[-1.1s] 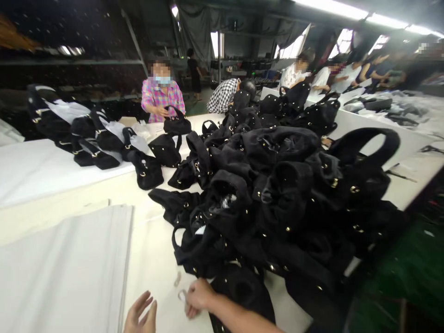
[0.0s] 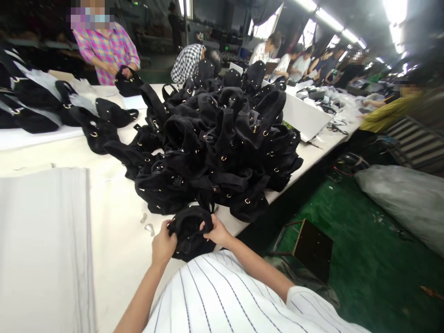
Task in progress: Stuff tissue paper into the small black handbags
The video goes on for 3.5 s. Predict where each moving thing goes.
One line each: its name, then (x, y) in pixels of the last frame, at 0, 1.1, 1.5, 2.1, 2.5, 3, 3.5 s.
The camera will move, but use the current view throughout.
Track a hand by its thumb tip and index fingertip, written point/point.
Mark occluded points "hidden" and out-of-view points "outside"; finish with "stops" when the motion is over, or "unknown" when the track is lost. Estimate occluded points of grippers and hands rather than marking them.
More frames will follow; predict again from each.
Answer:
small black handbag: (191, 232) (172, 247) (162, 248) (180, 241) (181, 246) (178, 244) (172, 229)
left hand: (173, 233)/(173, 222) (145, 264)/(140, 254) (155, 264)/(154, 252) (166, 269)/(176, 251) (169, 264)/(181, 251) (148, 266)/(154, 245) outside
right hand: (203, 235)/(200, 230) (194, 224)/(183, 219) (177, 234)/(179, 222) (199, 224)/(195, 217) (190, 223)/(181, 218) (161, 220)/(148, 222) unknown

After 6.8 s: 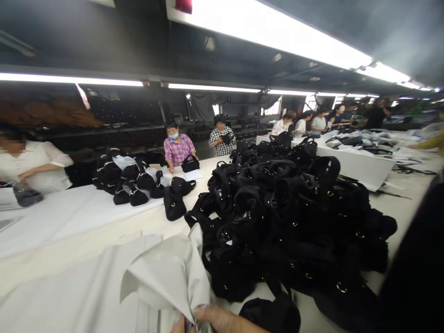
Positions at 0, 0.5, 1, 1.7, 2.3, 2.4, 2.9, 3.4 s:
small black handbag: (271, 315) (271, 315) (271, 315) (271, 315) hidden hidden hidden outside
white tissue paper sheet: (173, 277) (232, 264) (236, 293) (238, 241) outside outside (316, 321) hidden
right hand: (195, 314)/(192, 320) (237, 288)/(224, 286) unknown

